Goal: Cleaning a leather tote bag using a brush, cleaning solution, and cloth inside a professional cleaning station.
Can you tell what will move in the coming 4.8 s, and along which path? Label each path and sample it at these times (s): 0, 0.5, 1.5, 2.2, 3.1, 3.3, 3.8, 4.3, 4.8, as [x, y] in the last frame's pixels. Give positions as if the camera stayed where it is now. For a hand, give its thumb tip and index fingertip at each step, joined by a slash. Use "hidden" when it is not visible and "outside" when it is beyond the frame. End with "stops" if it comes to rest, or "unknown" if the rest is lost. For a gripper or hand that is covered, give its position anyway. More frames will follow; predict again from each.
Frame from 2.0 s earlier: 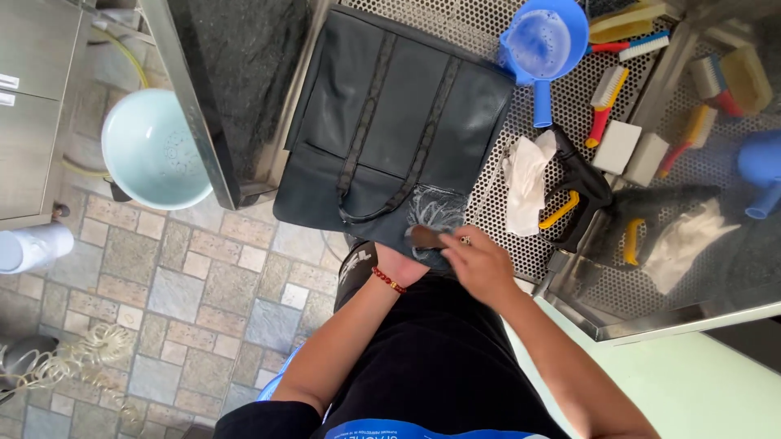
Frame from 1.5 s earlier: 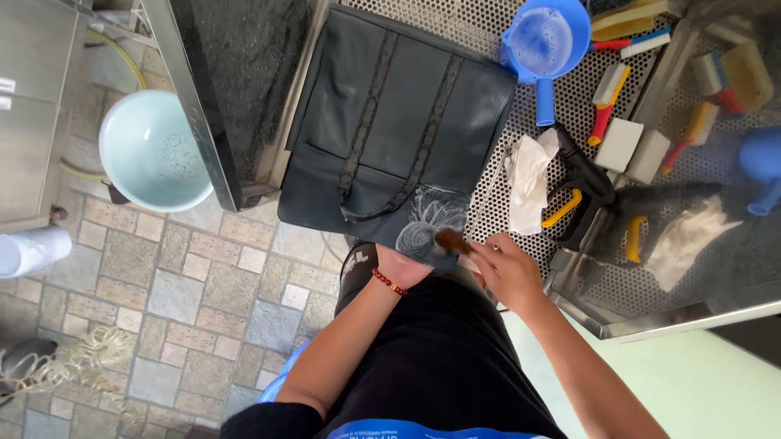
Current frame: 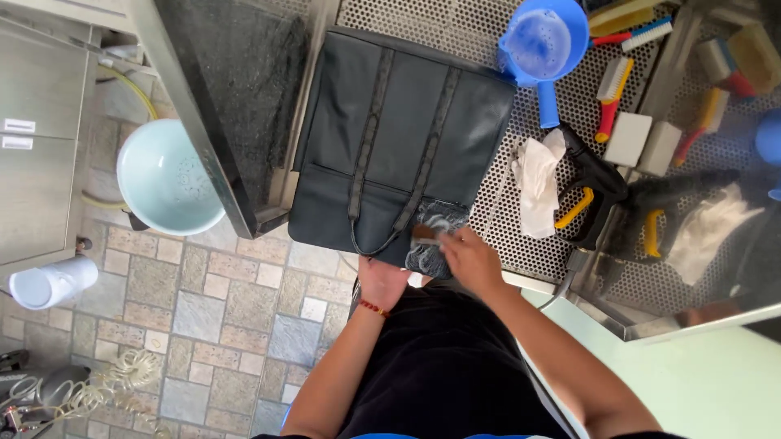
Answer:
wooden-handled round brush: [433, 235] [431, 220] [405, 219] [412, 208] [419, 223] [412, 245] [381, 257] [410, 242] [398, 257]
left hand: [369, 241]/[399, 228] [376, 247]/[371, 258] [426, 145]/[422, 136] [433, 159]/[431, 151] [424, 164]/[421, 157] [423, 165]/[419, 159] [422, 160]/[418, 154] [416, 165]/[412, 160] [412, 169]/[408, 162]
right hand: [444, 245]/[442, 232] [434, 236]/[436, 223] [416, 231]/[418, 229] [427, 219]/[431, 221] [410, 246]/[410, 233] [406, 259]/[409, 246] [400, 265]/[397, 254] [416, 263]/[421, 251] [397, 272]/[398, 257]

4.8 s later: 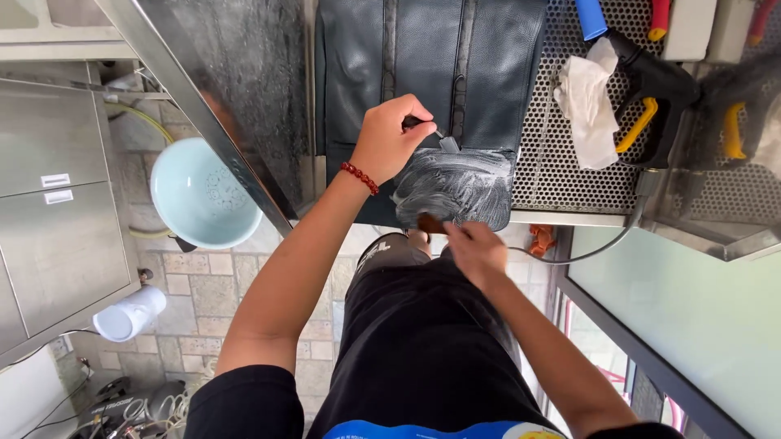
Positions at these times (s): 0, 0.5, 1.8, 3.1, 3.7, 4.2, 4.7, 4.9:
wooden-handled round brush: [438, 226] [419, 215] [420, 214] [443, 215] [461, 201] [403, 234] [422, 169] [433, 165]
left hand: [434, 128]/[428, 122] [432, 129]/[426, 123] [399, 145]/[383, 142] [396, 168]/[397, 142] [403, 169]/[403, 139] [392, 168]/[399, 133] [400, 151]/[405, 118] [396, 133]/[406, 114]
right hand: [440, 242]/[437, 226] [442, 229]/[442, 217] [430, 227]/[429, 216] [474, 215]/[476, 226] [471, 215]/[475, 206] [423, 232]/[416, 222] [423, 190]/[424, 181] [425, 184]/[429, 177]

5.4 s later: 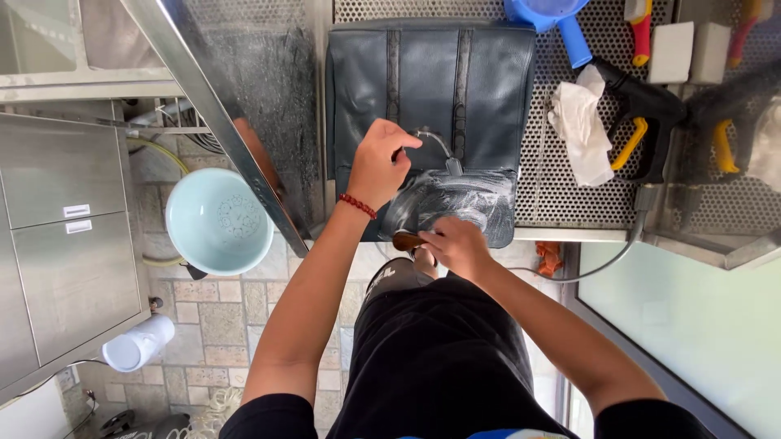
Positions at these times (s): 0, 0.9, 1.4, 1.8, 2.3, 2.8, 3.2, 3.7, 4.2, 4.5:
dark leather tote bag: [428, 128] [434, 122] [445, 117] [453, 121] [460, 113] [462, 107] [458, 104] [445, 114] [428, 122] [424, 126]
wooden-handled round brush: [412, 241] [429, 240] [516, 197] [500, 229] [533, 224] [537, 196] [541, 172] [474, 172] [406, 201] [394, 212]
left hand: [403, 152]/[418, 142] [406, 157]/[422, 148] [413, 150]/[424, 142] [417, 150]/[424, 145] [423, 144]/[430, 140] [423, 144]/[431, 137] [419, 148]/[428, 139] [411, 147]/[421, 133] [407, 146]/[419, 129] [404, 147]/[418, 131]
right hand: [423, 241]/[417, 230] [443, 247]/[447, 240] [513, 218]/[517, 210] [516, 233]/[515, 229] [534, 241]/[537, 230] [540, 205]/[540, 193] [541, 184]/[543, 171] [483, 182]/[482, 173] [420, 207]/[418, 196] [412, 211]/[418, 206]

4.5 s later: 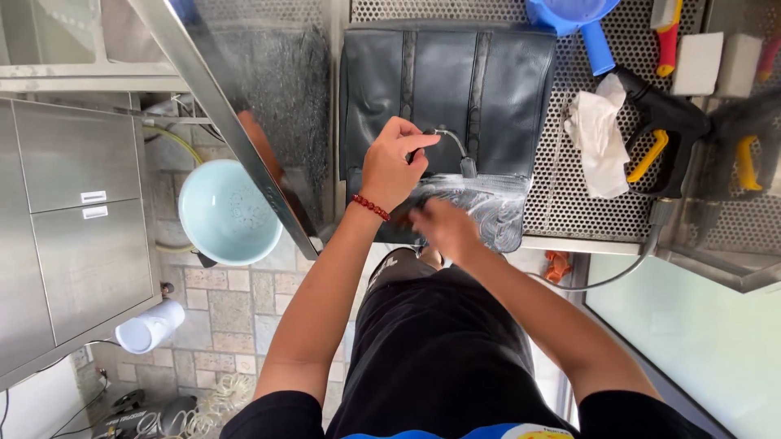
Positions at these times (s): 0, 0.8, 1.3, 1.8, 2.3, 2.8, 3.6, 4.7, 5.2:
dark leather tote bag: [442, 132] [439, 128] [445, 133] [456, 123] [472, 127] [460, 132] [437, 120] [432, 141] [443, 134]
wooden-handled round brush: [406, 217] [390, 228] [460, 213] [496, 222] [577, 194] stops
white cloth: [599, 138] [599, 138] [599, 138] [599, 138] [598, 121] [525, 189] [443, 220] [450, 236] [436, 211]
left hand: [420, 153]/[435, 137] [415, 155]/[428, 142] [412, 152]/[425, 139] [427, 142]/[421, 123] [446, 139]/[445, 123] [433, 138]/[431, 121] [415, 156]/[412, 141] [343, 271]/[370, 237] [373, 246]/[392, 224]
right hand: [424, 216]/[430, 210] [407, 239]/[404, 229] [462, 225]/[465, 219] [510, 237]/[505, 225] [604, 165]/[618, 156] [556, 193]/[551, 167] [452, 227]/[433, 231] [459, 239]/[446, 254] [434, 219]/[409, 220]

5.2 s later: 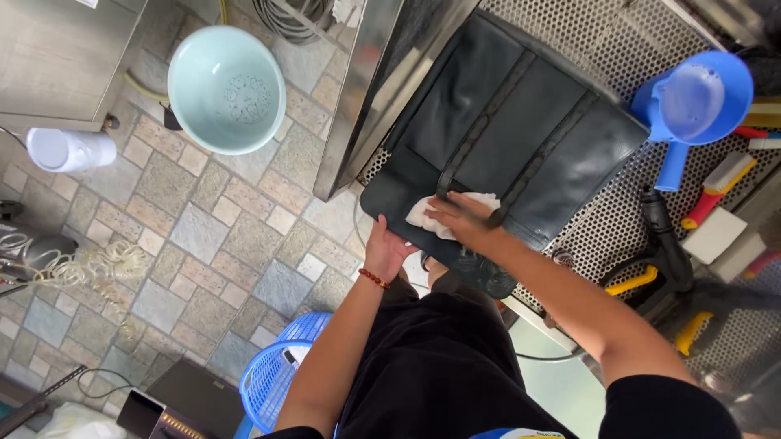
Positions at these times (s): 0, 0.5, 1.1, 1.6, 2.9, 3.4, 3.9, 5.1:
dark leather tote bag: [503, 154] [499, 149] [511, 144] [517, 147] [538, 142] [528, 144] [523, 148] [570, 187]
white cloth: [447, 215] [514, 235] [495, 221] [473, 221] [550, 246] [528, 254] [545, 233] [575, 267]
left hand: [380, 211]/[407, 203] [380, 205]/[397, 195] [436, 219]/[461, 215] [438, 215]/[466, 211] [458, 217]/[485, 214] [473, 238]/[487, 219] [466, 238]/[485, 226] [541, 258]/[537, 253]
right hand: [446, 221]/[425, 208] [502, 240]/[483, 224] [506, 232]/[491, 213] [472, 227]/[453, 208] [546, 266]/[549, 250] [531, 265]/[534, 242] [539, 257]/[552, 232] [620, 295]/[616, 265]

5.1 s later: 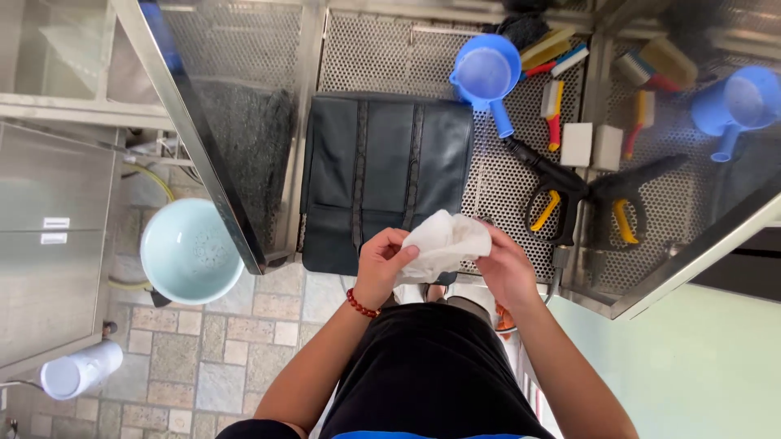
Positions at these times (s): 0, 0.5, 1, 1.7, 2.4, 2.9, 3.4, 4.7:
white cloth: [444, 244] [450, 263] [450, 264] [475, 243] [443, 251] [463, 298] [483, 307] [446, 271]
left hand: [417, 251]/[414, 250] [398, 239]/[391, 232] [379, 233]/[392, 229] [406, 237]/[421, 216] [385, 250]/[393, 226] [375, 297]/[381, 290] [382, 304]/[434, 247] [451, 261]/[423, 230]
right hand: [491, 246]/[476, 226] [487, 255]/[476, 242] [512, 243]/[508, 231] [542, 222]/[541, 195] [518, 241]/[507, 232] [565, 283]/[561, 283] [569, 281]/[543, 276] [475, 253]/[449, 245]

